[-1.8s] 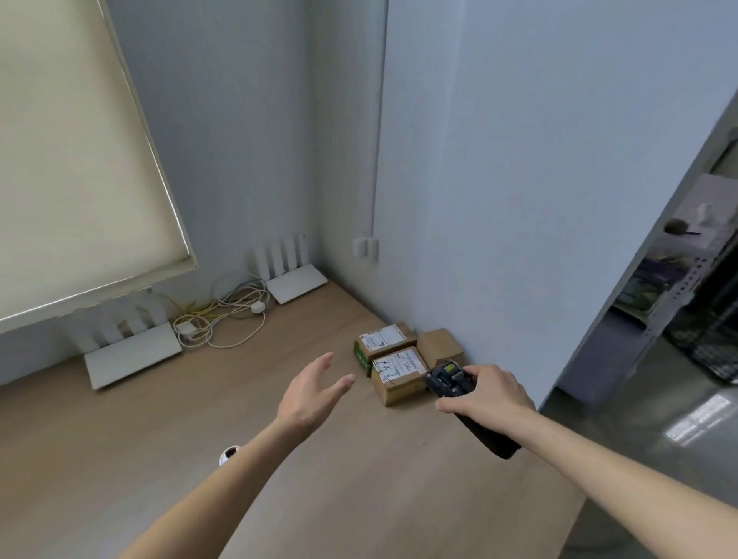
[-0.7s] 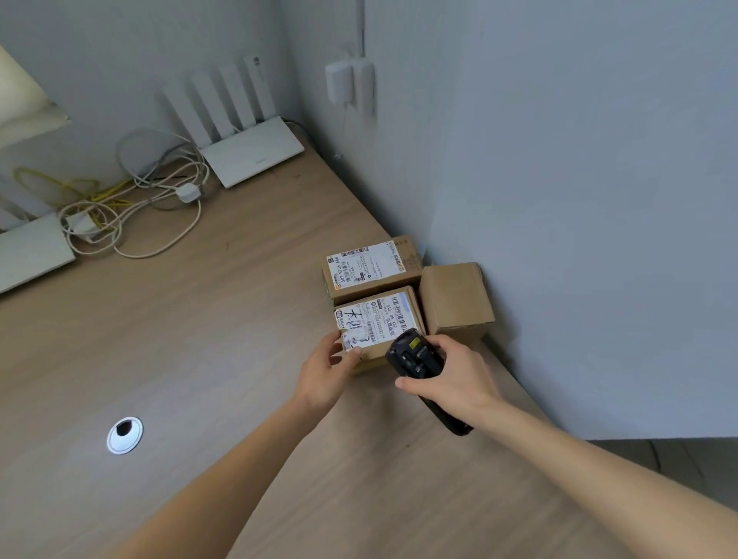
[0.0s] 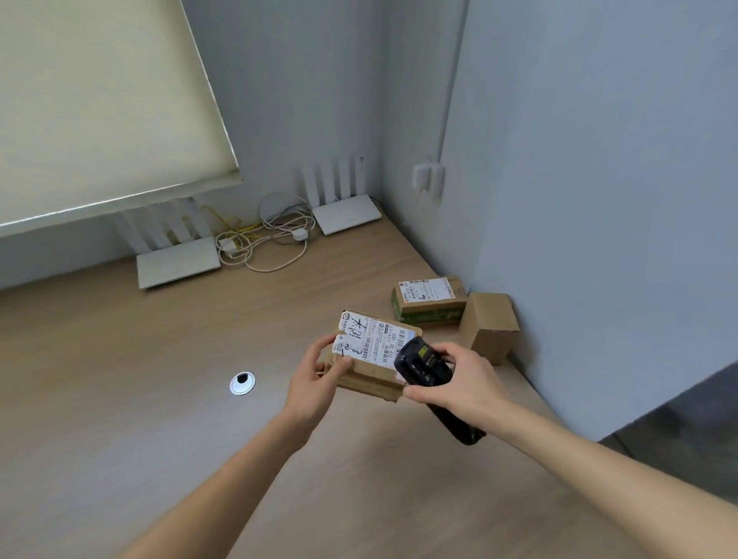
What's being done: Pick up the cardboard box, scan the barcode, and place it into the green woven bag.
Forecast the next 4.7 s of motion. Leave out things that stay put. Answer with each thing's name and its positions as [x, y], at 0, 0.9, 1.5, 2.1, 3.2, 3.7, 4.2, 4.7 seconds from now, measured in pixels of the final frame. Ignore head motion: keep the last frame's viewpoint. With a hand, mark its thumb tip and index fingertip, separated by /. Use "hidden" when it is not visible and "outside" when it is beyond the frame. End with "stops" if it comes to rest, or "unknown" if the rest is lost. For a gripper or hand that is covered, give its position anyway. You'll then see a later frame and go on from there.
black handheld barcode scanner: [438, 390] outside hidden hidden hidden hidden hidden hidden

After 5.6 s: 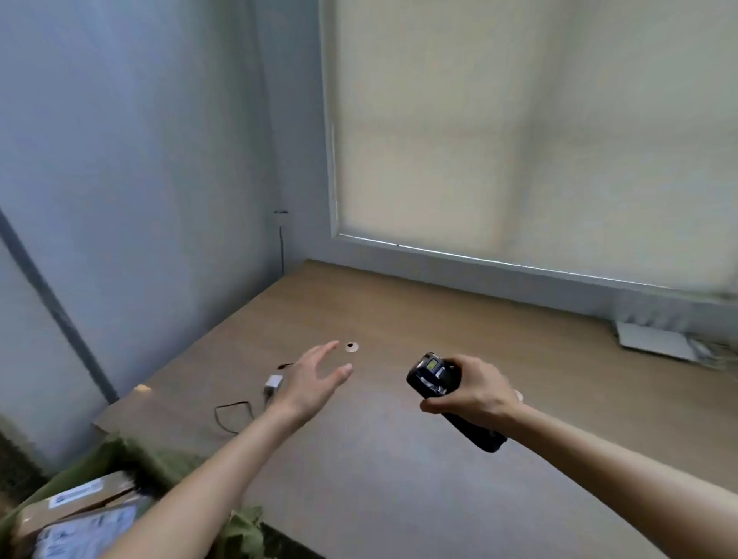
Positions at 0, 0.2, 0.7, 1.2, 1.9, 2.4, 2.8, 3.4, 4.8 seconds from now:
black handheld barcode scanner: [454, 401] [693, 451] hidden hidden outside outside outside outside outside
left hand: [350, 366]/[339, 344] [541, 381]/[515, 348] outside outside outside outside outside outside outside
right hand: [423, 405]/[435, 380] [648, 447]/[651, 415] outside outside outside outside outside outside outside

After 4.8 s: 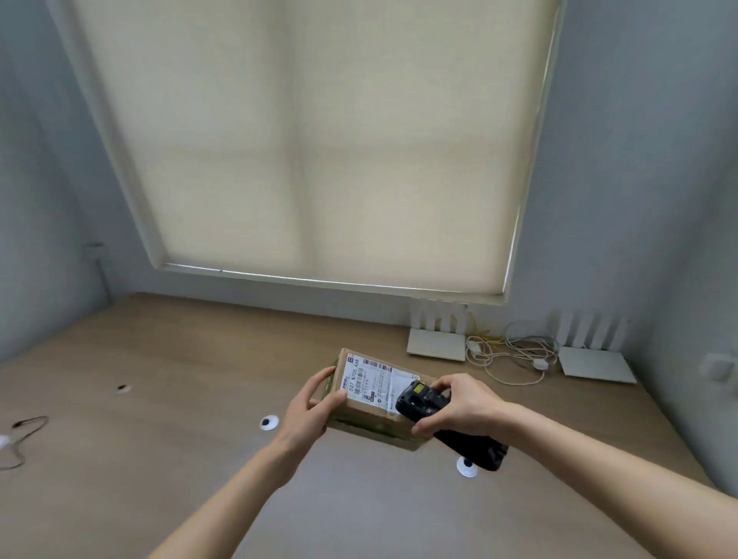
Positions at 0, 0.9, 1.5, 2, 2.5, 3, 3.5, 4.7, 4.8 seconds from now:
black handheld barcode scanner: [450, 424] [51, 433] outside outside outside outside outside outside outside
cardboard box with green tape: [381, 399] outside outside outside hidden outside outside hidden hidden
left hand: [348, 394]/[339, 369] outside outside outside unknown
right hand: [409, 433]/[423, 401] [15, 482]/[45, 427] outside outside outside outside outside outside outside

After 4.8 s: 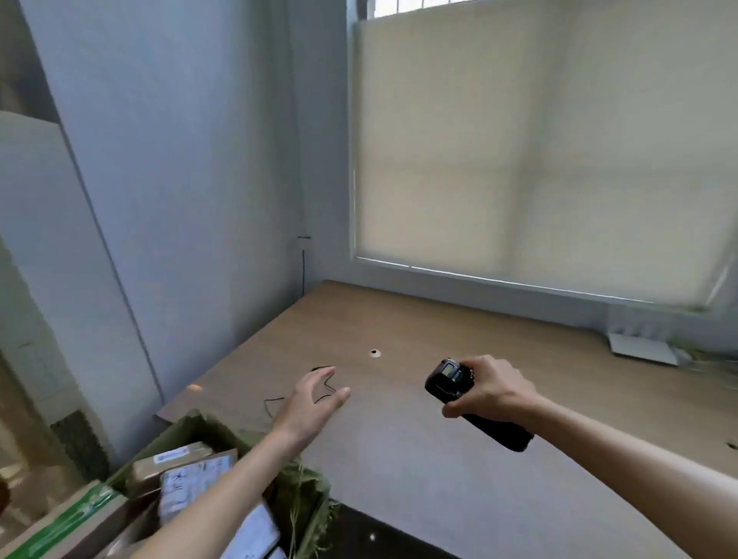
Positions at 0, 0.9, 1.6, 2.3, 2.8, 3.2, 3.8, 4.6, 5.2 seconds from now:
black handheld barcode scanner: [476, 403] outside outside outside outside outside outside outside outside
left hand: [348, 390]/[336, 370] outside outside outside outside outside outside outside outside
right hand: [444, 412]/[455, 390] outside outside outside outside outside outside outside outside

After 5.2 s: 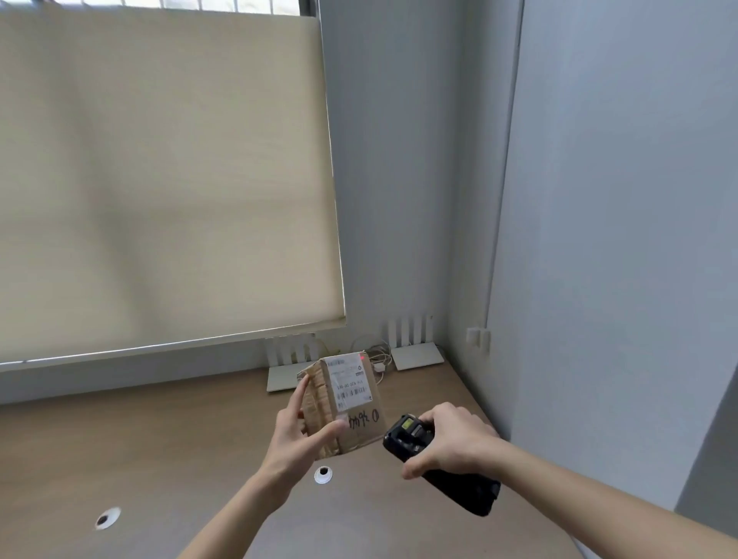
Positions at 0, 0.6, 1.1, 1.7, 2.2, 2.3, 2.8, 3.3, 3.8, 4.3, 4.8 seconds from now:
black handheld barcode scanner: [441, 463] [392, 489] [384, 493] [390, 503] outside outside hidden hidden hidden hidden hidden
small cardboard box with handwritten digits: [344, 403] [289, 417] [273, 425] [273, 437] outside outside hidden hidden hidden hidden hidden
left hand: [347, 426]/[312, 373] [296, 442]/[257, 385] [278, 451]/[237, 393] [278, 463]/[234, 403] outside outside unknown
right hand: [401, 474]/[413, 440] [345, 502]/[372, 466] [334, 514]/[362, 474] [338, 518]/[368, 482] outside/[100, 534] outside unknown

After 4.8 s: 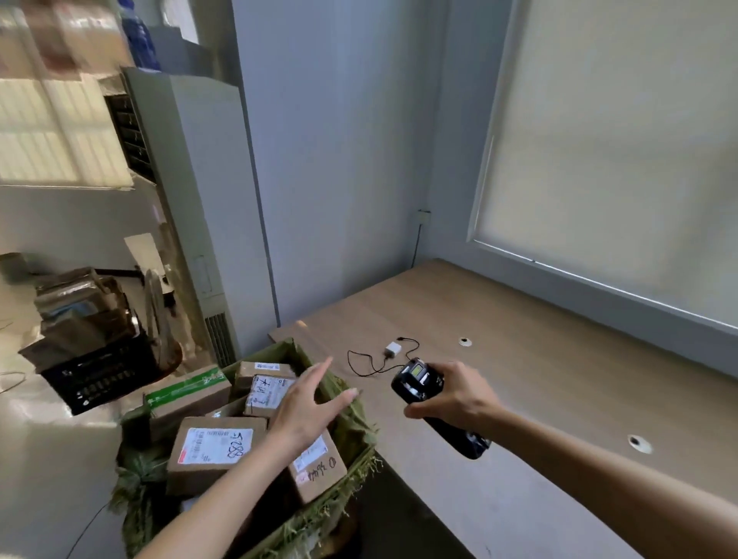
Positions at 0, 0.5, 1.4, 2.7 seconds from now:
black handheld barcode scanner: [438, 407] outside outside outside
left hand: [355, 389]/[331, 353] [630, 443]/[584, 387] outside outside
right hand: [405, 413]/[416, 386] outside outside outside

